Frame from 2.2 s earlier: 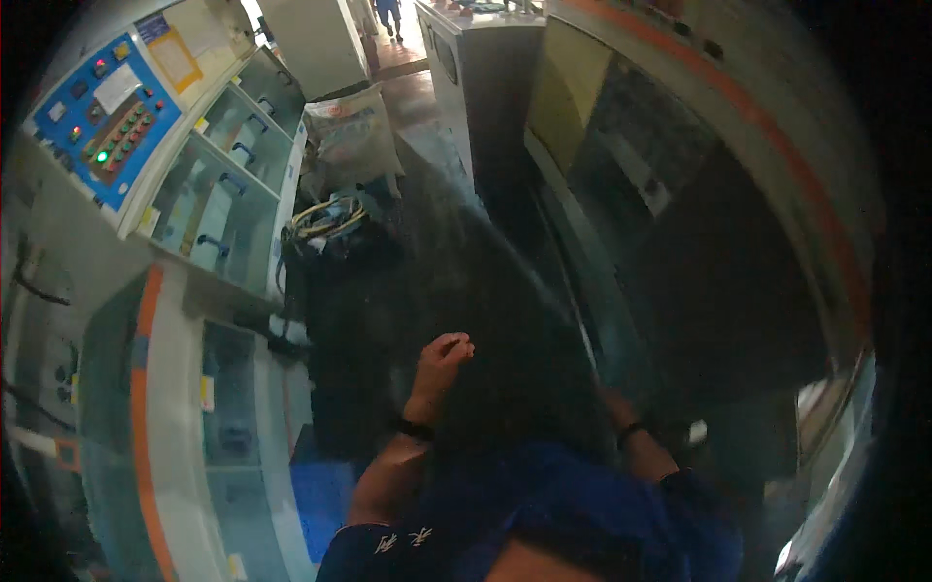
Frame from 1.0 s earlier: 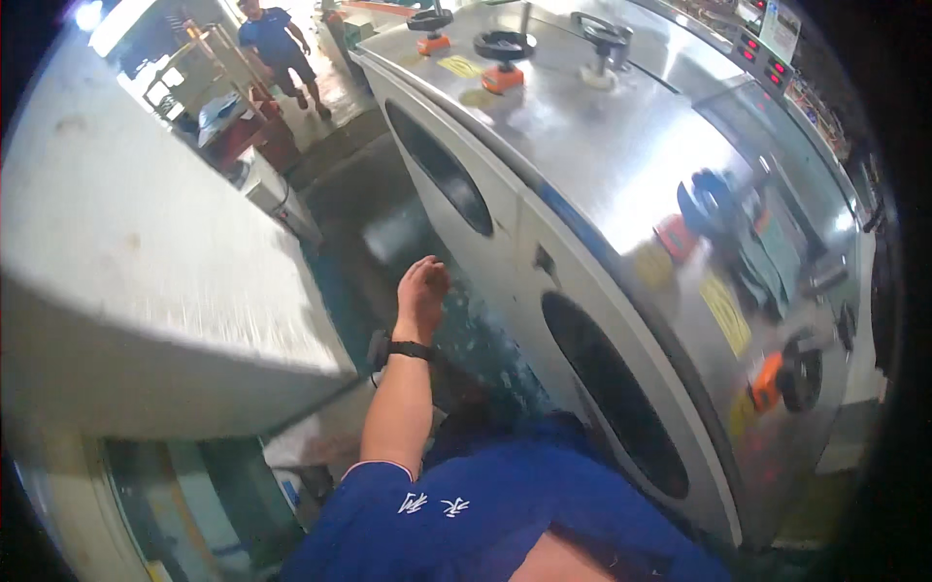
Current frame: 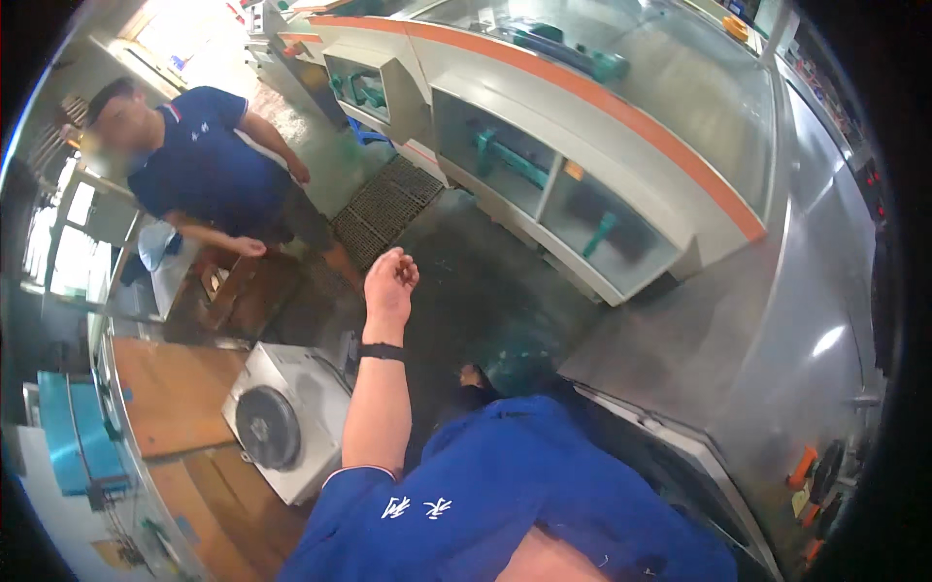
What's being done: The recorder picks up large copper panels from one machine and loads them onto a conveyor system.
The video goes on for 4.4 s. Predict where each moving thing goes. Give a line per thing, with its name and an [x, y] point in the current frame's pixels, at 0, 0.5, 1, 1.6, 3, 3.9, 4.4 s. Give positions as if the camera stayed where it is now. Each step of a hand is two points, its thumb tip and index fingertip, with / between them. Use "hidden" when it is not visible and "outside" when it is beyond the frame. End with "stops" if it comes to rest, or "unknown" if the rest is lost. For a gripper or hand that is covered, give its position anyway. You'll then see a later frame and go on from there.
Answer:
large patterned copper panel: [357, 4] [357, 4] [357, 4] [358, 0] [423, 15] [397, 32] hidden
left hand: [394, 255]/[400, 251] [346, 97]/[351, 96] [272, 31]/[277, 31] [319, 9]/[327, 11] [392, 32]/[391, 34] [381, 29]/[394, 21] outside/[355, 1]
right hand: [592, 419]/[594, 414] [512, 299]/[515, 296] [389, 62]/[390, 62] [334, 13]/[349, 9] [353, 4]/[358, 11] [357, 10]/[367, 15] [349, 3]/[355, 10]

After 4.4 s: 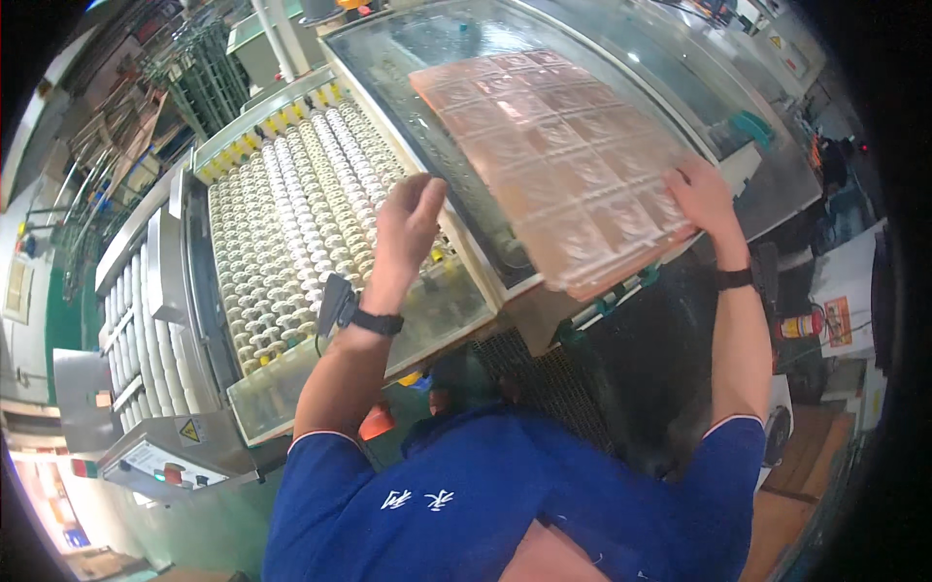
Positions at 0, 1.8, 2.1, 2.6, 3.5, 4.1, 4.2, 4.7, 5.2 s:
large patterned copper panel: [550, 150] [351, 192] [352, 191] [390, 189] stops
large patterned copper panel: hidden [556, 147] [556, 147] [557, 155] [537, 166] [539, 152] [545, 146] [541, 146] [518, 165]
left hand: [437, 183]/[432, 182] [360, 273]/[331, 247] [375, 258]/[351, 235] [521, 246]/[533, 221] [425, 272]/[411, 221] [441, 254]/[441, 239] [443, 257]/[442, 241] [412, 239]/[410, 217] [367, 228]/[370, 214]
right hand: [676, 169]/[681, 175] [683, 166]/[693, 176] [680, 166]/[687, 172] [667, 159]/[681, 176] [676, 155]/[685, 180] [655, 179]/[653, 174] [669, 191]/[665, 184] [675, 192]/[672, 193] [697, 181]/[700, 178]

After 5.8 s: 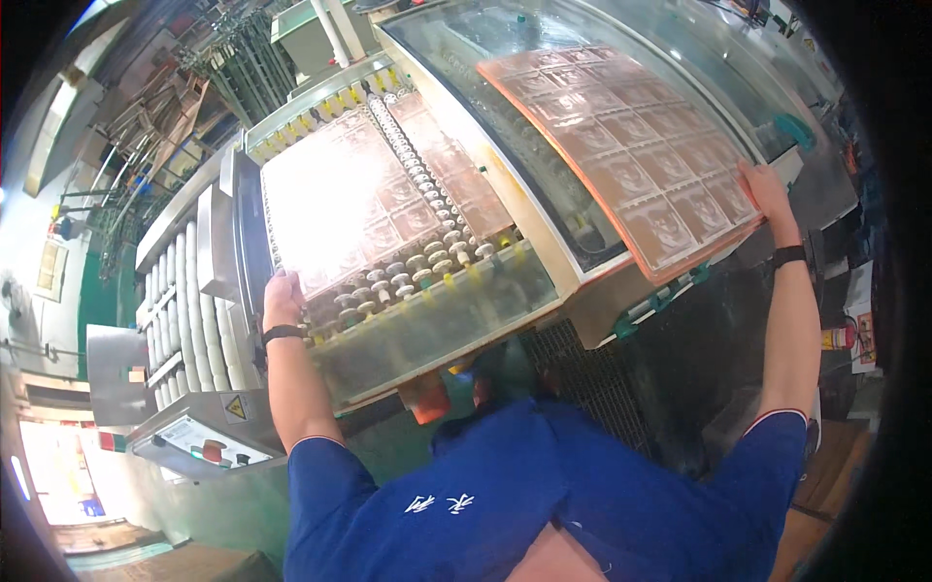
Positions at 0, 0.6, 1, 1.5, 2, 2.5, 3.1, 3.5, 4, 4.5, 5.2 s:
large patterned copper panel: [349, 201] [360, 178] [366, 174] [476, 138] stops
large patterned copper panel: [619, 143] [619, 143] [619, 143] [619, 143] [611, 137] [583, 130] [585, 132] [582, 133] [592, 134] [599, 136] [612, 136]
left hand: [292, 268]/[292, 262] [363, 252]/[327, 232] [369, 247]/[334, 229] [610, 257]/[594, 170] [596, 231]/[620, 210] [510, 207]/[518, 189] [486, 226]/[479, 192] [499, 230]/[486, 213] [503, 252]/[479, 221] [504, 241]/[483, 219] [512, 248]/[490, 223]
right hand: [744, 156]/[754, 191] [744, 158]/[751, 192] [742, 159]/[749, 190] [734, 156]/[742, 192] [731, 147]/[732, 175] [730, 153]/[730, 181] [725, 168]/[727, 192] [721, 166]/[722, 186] [726, 171]/[725, 195] stops

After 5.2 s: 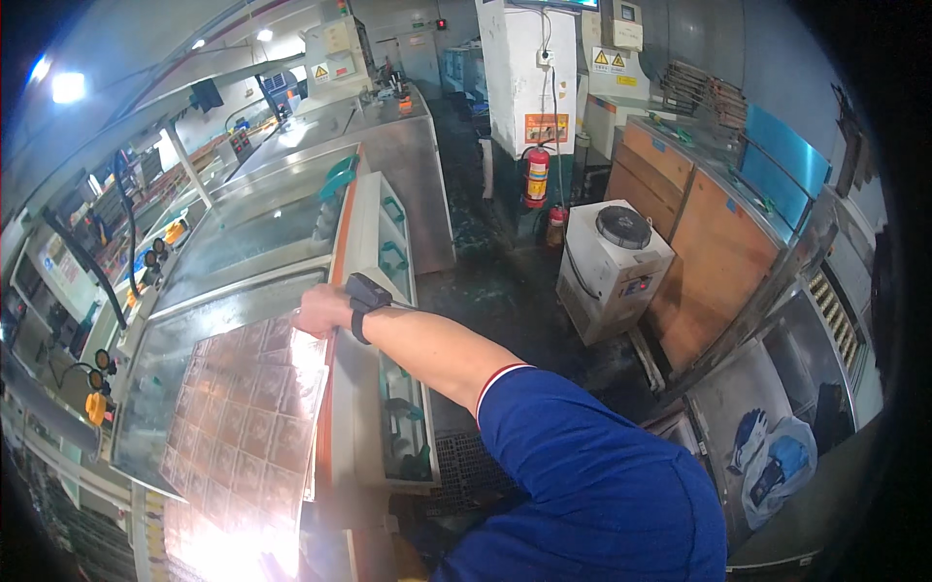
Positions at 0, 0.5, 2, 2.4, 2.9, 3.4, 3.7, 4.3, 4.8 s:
large patterned copper panel: [242, 426] [243, 427] [218, 557] outside outside outside stops
large patterned copper panel: hidden hidden [265, 394] [265, 394] [265, 394] [264, 408] [260, 423] [256, 426] [252, 429]
left hand: [287, 552]/[270, 549] [296, 550]/[270, 548] outside outside outside [310, 511]/[272, 491] [292, 529]/[280, 522] [292, 540]/[278, 533] [292, 540]/[280, 529]
right hand: [302, 323]/[324, 333] [300, 322]/[323, 335] [301, 303]/[335, 304] [304, 304]/[334, 304] [309, 303]/[321, 302] [298, 327]/[319, 311] [297, 310]/[334, 317] [300, 313]/[338, 315] [303, 311]/[340, 311]

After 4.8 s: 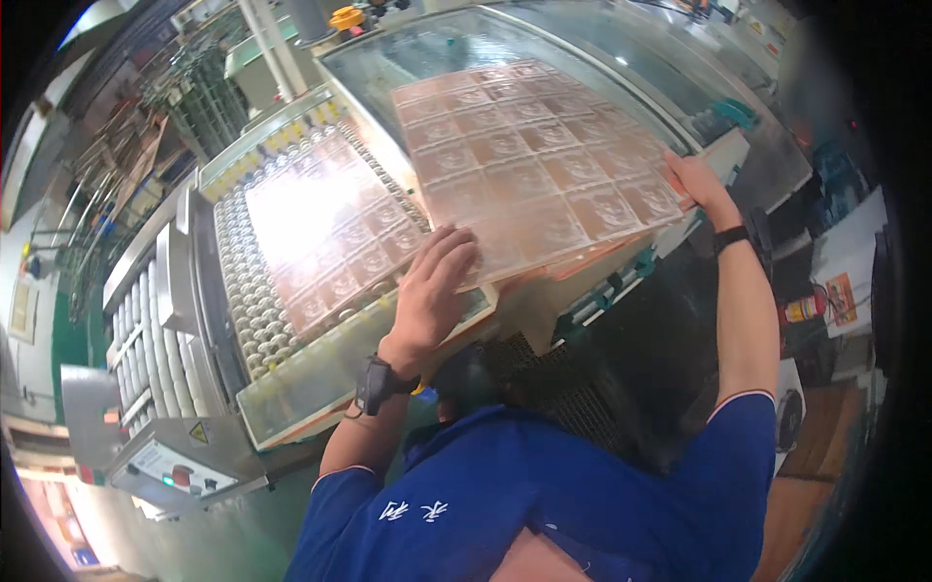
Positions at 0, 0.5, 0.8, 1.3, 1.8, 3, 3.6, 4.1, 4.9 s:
large patterned copper panel: [335, 230] [336, 219] [341, 218] [349, 216] [377, 206] stops
large patterned copper panel: [527, 157] [520, 157] [525, 158] [525, 158] [520, 163] [485, 159] [259, 232] [289, 242] [279, 235]
left hand: [464, 264]/[474, 246] [332, 265]/[300, 249] [344, 289]/[309, 275] [353, 288]/[313, 270] [410, 253]/[425, 239] [374, 249]/[379, 229] [213, 325]/[213, 312] [227, 319]/[224, 316] [294, 298]/[260, 284]

